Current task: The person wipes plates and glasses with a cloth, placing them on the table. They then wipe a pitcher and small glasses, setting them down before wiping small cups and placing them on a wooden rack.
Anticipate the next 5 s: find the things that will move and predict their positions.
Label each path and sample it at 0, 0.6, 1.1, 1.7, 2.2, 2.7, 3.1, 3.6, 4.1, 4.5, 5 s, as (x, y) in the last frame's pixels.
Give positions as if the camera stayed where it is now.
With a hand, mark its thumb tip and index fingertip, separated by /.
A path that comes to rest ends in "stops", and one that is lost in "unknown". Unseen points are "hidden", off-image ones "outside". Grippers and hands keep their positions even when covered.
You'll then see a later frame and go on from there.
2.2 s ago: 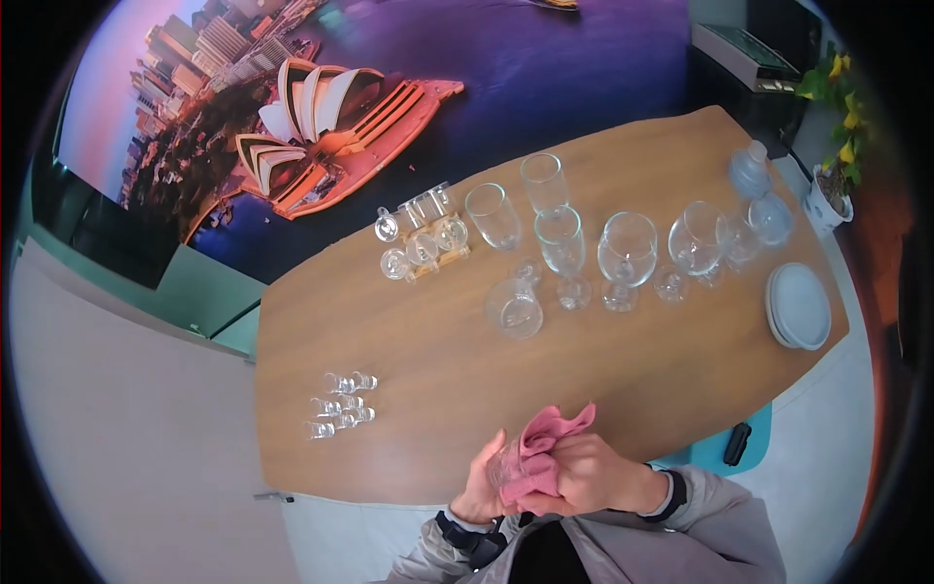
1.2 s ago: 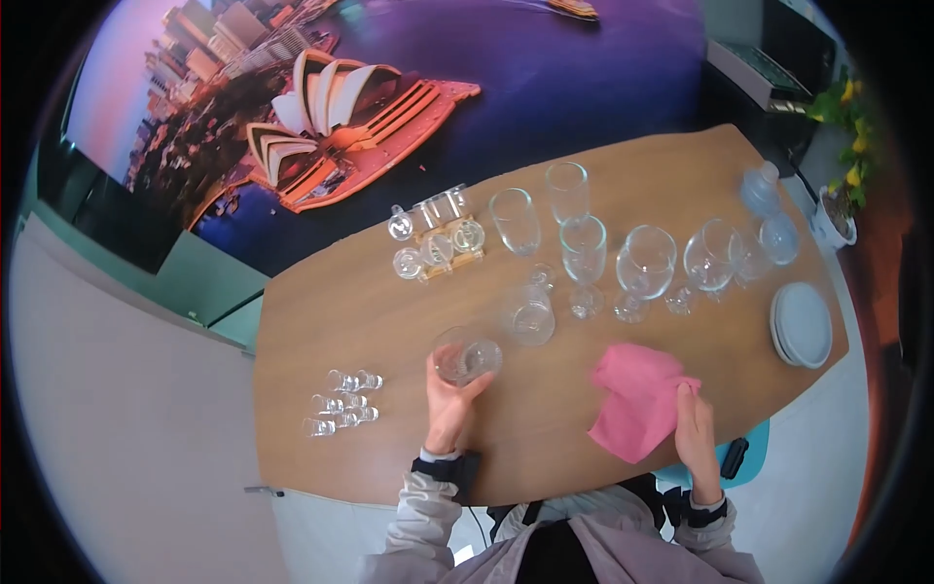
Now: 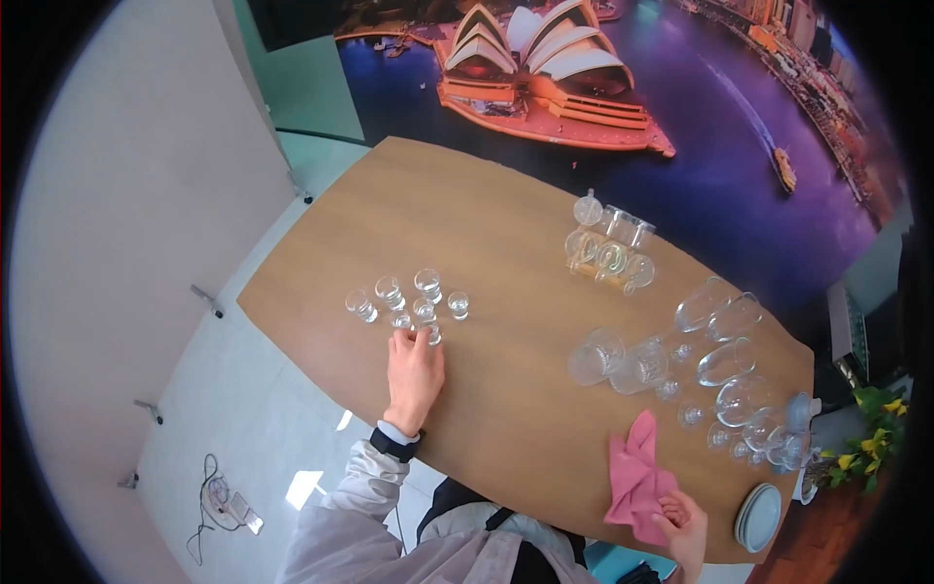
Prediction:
pink cloth: (638, 482) (597, 465) (572, 499) (562, 493) (578, 477) (584, 502) (572, 474) (640, 483) (629, 474) (627, 457) (578, 439)
small shot glass: (432, 334) (552, 447) (582, 470) (568, 463) (557, 458) (571, 460) (544, 477) (550, 339) (559, 336) stops
small shot glass: (458, 305) (458, 305) (458, 305) (458, 305) (458, 305) (458, 305) (458, 305) (458, 305) (467, 316) (474, 324) (577, 444)
left hand: (437, 349)/(430, 332) (550, 452)/(551, 446) (574, 488)/(577, 480) (564, 490)/(570, 469) (548, 469)/(559, 457) (567, 469)/(576, 454) (538, 471)/(549, 483) (551, 351)/(547, 334) (498, 325)/(499, 306) (479, 332)/(477, 326) (572, 454)/(585, 445)
right hand: (659, 517)/(672, 491) (599, 491)/(602, 476) (610, 451)/(579, 460) (583, 481)/(580, 464) (598, 460)/(586, 449) (584, 482)/(574, 471) (583, 482)/(579, 469) (626, 471)/(628, 458) (634, 469)/(630, 447) (643, 443)/(647, 424) (609, 415)/(572, 423)

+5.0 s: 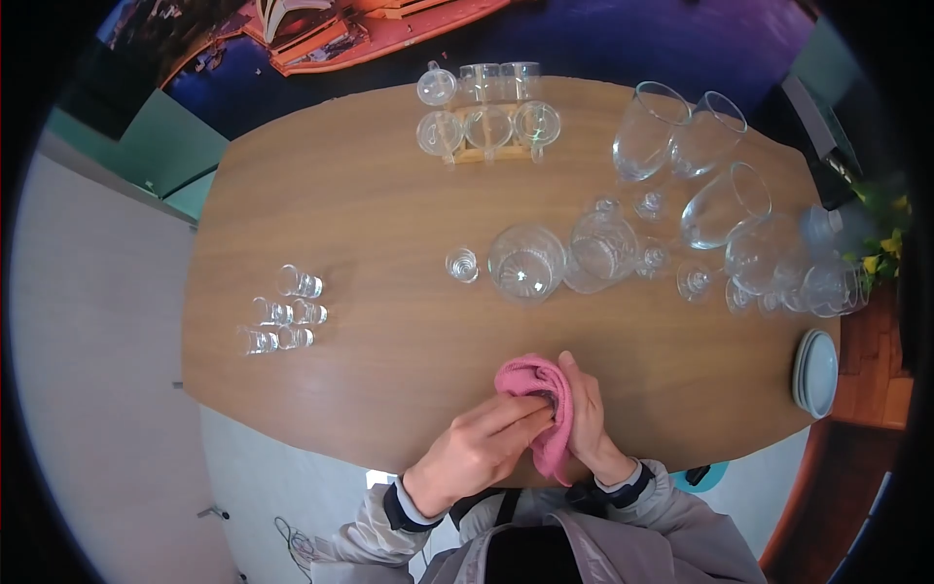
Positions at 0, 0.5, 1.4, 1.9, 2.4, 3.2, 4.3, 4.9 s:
pink cloth: (540, 401) (531, 394) (542, 389) (559, 402) (543, 433) (585, 412) (612, 386) (555, 427)
small shot glass: (544, 404) (509, 381) (507, 399) (506, 399) (512, 419) (435, 328) (426, 282) (426, 282)
small shot glass: (309, 311) (309, 311) (309, 311) (309, 311) (309, 311) (309, 311) (323, 325) (549, 401)
left hand: (537, 430)/(548, 414) (521, 392)/(497, 360) (512, 415)/(504, 383) (513, 414)/(507, 383) (510, 421)/(518, 406) (445, 349)/(425, 308) (321, 332)/(320, 328) (542, 422)/(547, 411)
right hand: (571, 352)/(524, 381) (559, 365)/(536, 377) (574, 369)/(561, 358) (567, 426)/(551, 373) (549, 449)/(542, 387) (596, 416)/(600, 360) (642, 380)/(644, 362) (578, 361)/(537, 385)

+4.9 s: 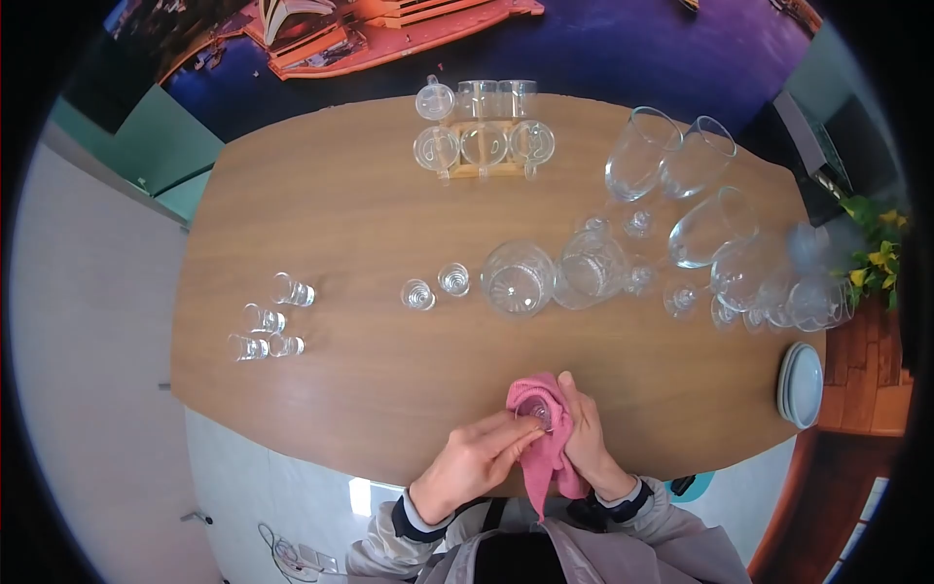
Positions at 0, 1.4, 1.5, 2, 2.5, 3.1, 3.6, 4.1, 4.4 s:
pink cloth: (543, 438) (543, 413) (542, 415) (554, 450) (569, 476) (545, 436) (579, 424) (561, 408) (523, 438)
small shot glass: (537, 413) (525, 428) (518, 417) (527, 441) (544, 436) (442, 330) (450, 324) stops
small shot glass: (287, 346) (287, 346) (287, 346) (287, 346) (287, 346) (287, 346) (287, 346) (391, 395) (532, 439)
left hand: (531, 433)/(536, 423) (518, 425)/(528, 413) (509, 419)/(518, 404) (522, 443)/(528, 427) (533, 452)/(543, 424) (453, 343)/(428, 317) (308, 372)/(297, 365) (367, 405)/(373, 404) (519, 458)/(526, 442)
right hand: (566, 375)/(526, 398) (547, 426)/(553, 391) (545, 430)/(555, 391) (551, 466)/(543, 445) (574, 439)/(540, 438) (571, 448)/(566, 420) (616, 413)/(610, 406) (591, 447)/(574, 421) (540, 416)/(516, 407)

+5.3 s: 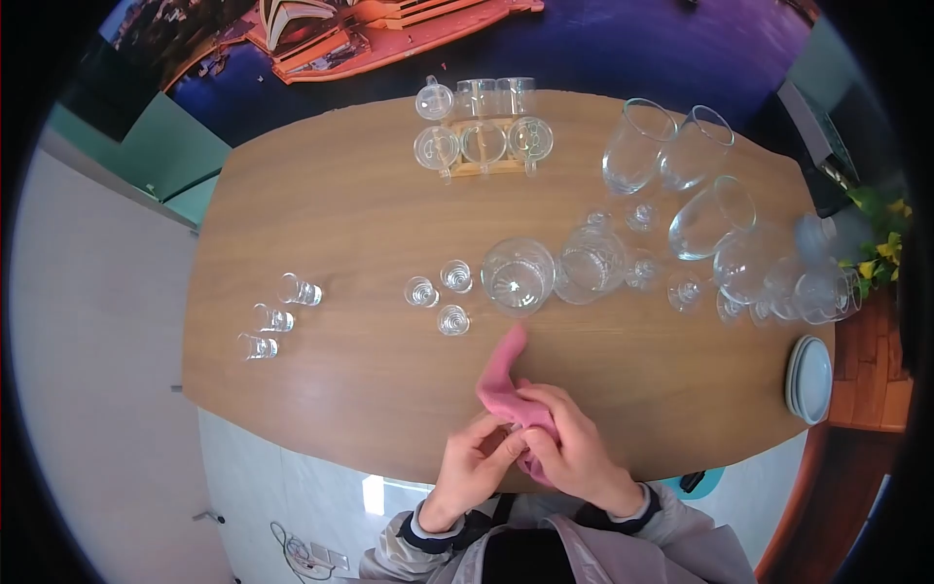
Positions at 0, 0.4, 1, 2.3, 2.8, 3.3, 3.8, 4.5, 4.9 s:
pink cloth: (514, 400) (532, 417) (534, 463) (556, 440) (574, 435) (489, 435) (565, 531) (611, 507) (542, 433)
small shot glass: (517, 428) (511, 435) (502, 445) (419, 336) stops
tall shot glass: (301, 289) (301, 289) (301, 289) (301, 289) (301, 290) (399, 381) (579, 504) (554, 464) hidden
left hand: (521, 436)/(523, 414) (525, 446)/(527, 419) (497, 437)/(510, 429) (428, 352)/(405, 325) (306, 303)/(296, 294) (446, 457)/(457, 450) (572, 547)/(575, 532) (539, 487)/(556, 478) (547, 434)/(543, 431)
right hand: (553, 410)/(537, 394) (536, 411)/(538, 400) (530, 475)/(526, 457) (565, 439)/(570, 431) (596, 424)/(590, 419) (510, 477)/(500, 436) (608, 464)/(567, 459) (685, 463)/(628, 462) (579, 404)/(565, 412)

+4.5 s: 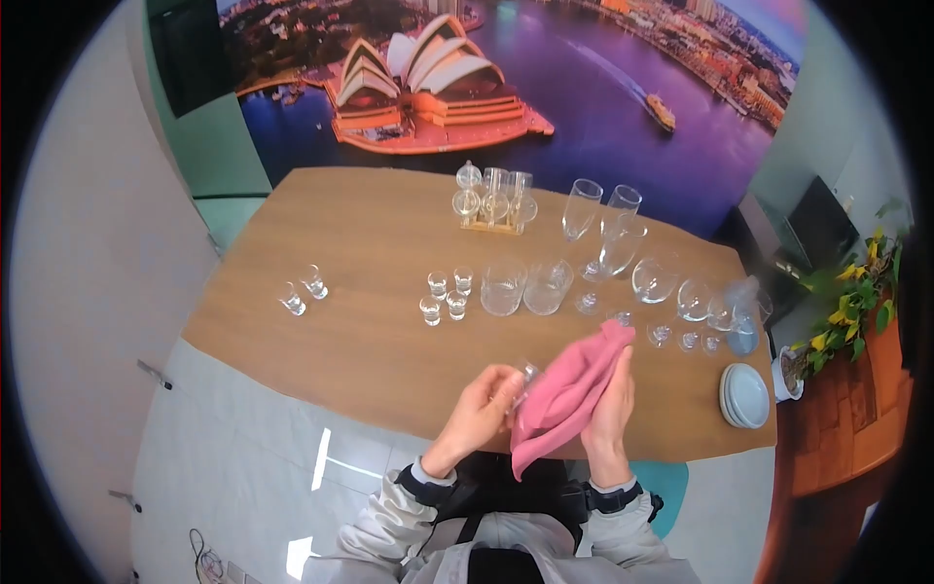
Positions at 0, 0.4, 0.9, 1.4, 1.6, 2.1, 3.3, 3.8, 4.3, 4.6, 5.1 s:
pink cloth: (566, 397) (512, 372) (533, 389) (546, 422) (562, 447) (610, 400) (562, 371) (549, 384) (570, 432) (585, 430) (587, 423)
tall shot glass: (521, 383) hidden hidden hidden hidden (411, 331) (404, 289) stops
tall shot glass: (314, 282) (314, 282) (314, 282) (314, 282) (314, 282) (314, 282) (320, 282) (519, 387) (557, 400) (579, 407) (575, 392)
left hand: (512, 375)/(523, 385) (516, 363)/(513, 365) (525, 366)/(525, 362) (534, 401)/(528, 403) (543, 429)/(542, 407) (420, 329)/(422, 323) (320, 280)/(318, 276) (501, 393)/(511, 384) (558, 410)/(568, 401) (571, 425)/(584, 400) (575, 409)/(577, 375)
right hand: (612, 347)/(573, 353) (539, 349)/(528, 361) (521, 398)/(526, 394) (543, 415)/(547, 430) (564, 398)/(548, 430) (596, 451)/(600, 402) (549, 319)/(541, 321) (564, 349)/(542, 342) (560, 389)/(542, 388) (577, 405)/(565, 391) (576, 402)/(580, 384)

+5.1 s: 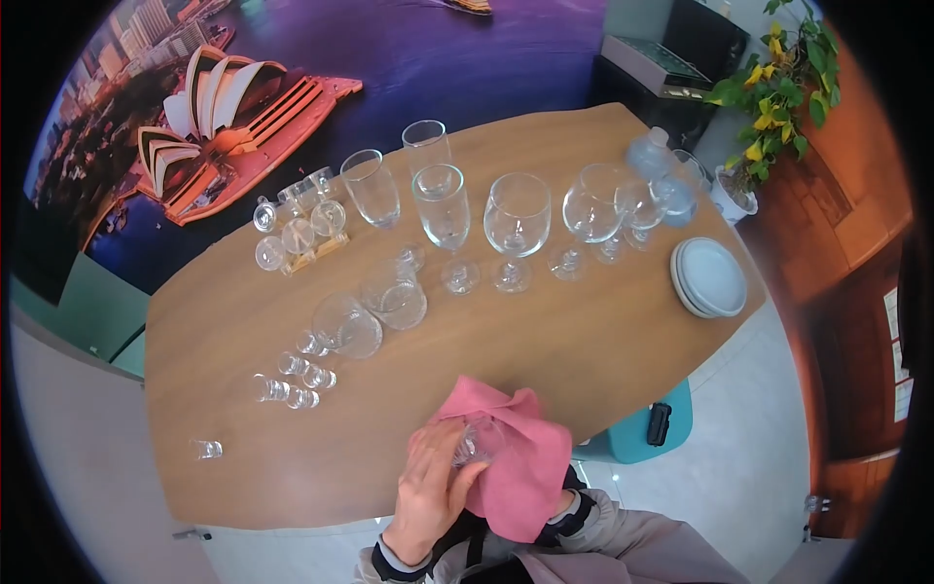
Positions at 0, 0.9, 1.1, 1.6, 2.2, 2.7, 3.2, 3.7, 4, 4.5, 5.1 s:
pink cloth: (511, 458) (480, 451) (467, 460) (473, 441) (465, 466) (488, 440) (511, 426) (500, 425) (485, 423) (440, 444) (489, 455)
tall shot glass: (473, 441) hidden hidden (410, 447) (422, 462) (443, 457) (380, 380) (381, 368) stops
tall shot glass: (207, 448) (207, 448) (207, 448) (207, 448) (207, 448) (207, 448) (207, 448) (207, 448) (205, 448) (284, 460) hidden
left hand: (482, 463)/(461, 429) (455, 462)/(453, 452) (455, 464)/(460, 461) (432, 449)/(423, 435) (413, 434)/(441, 440) (461, 471)/(449, 446) (395, 390)/(379, 368) (319, 430)/(303, 416) (202, 450)/(180, 441) (273, 472)/(248, 458) (474, 486)/(480, 466)
right hand: (484, 445)/(482, 414) (460, 463)/(464, 437) (456, 474)/(461, 446) (456, 450)/(464, 424) (451, 483)/(446, 460) (485, 420)/(469, 405) (527, 410)/(519, 373) (477, 427)/(476, 389) (453, 432)/(453, 396) (415, 452)/(406, 423) (461, 443)/(452, 426)

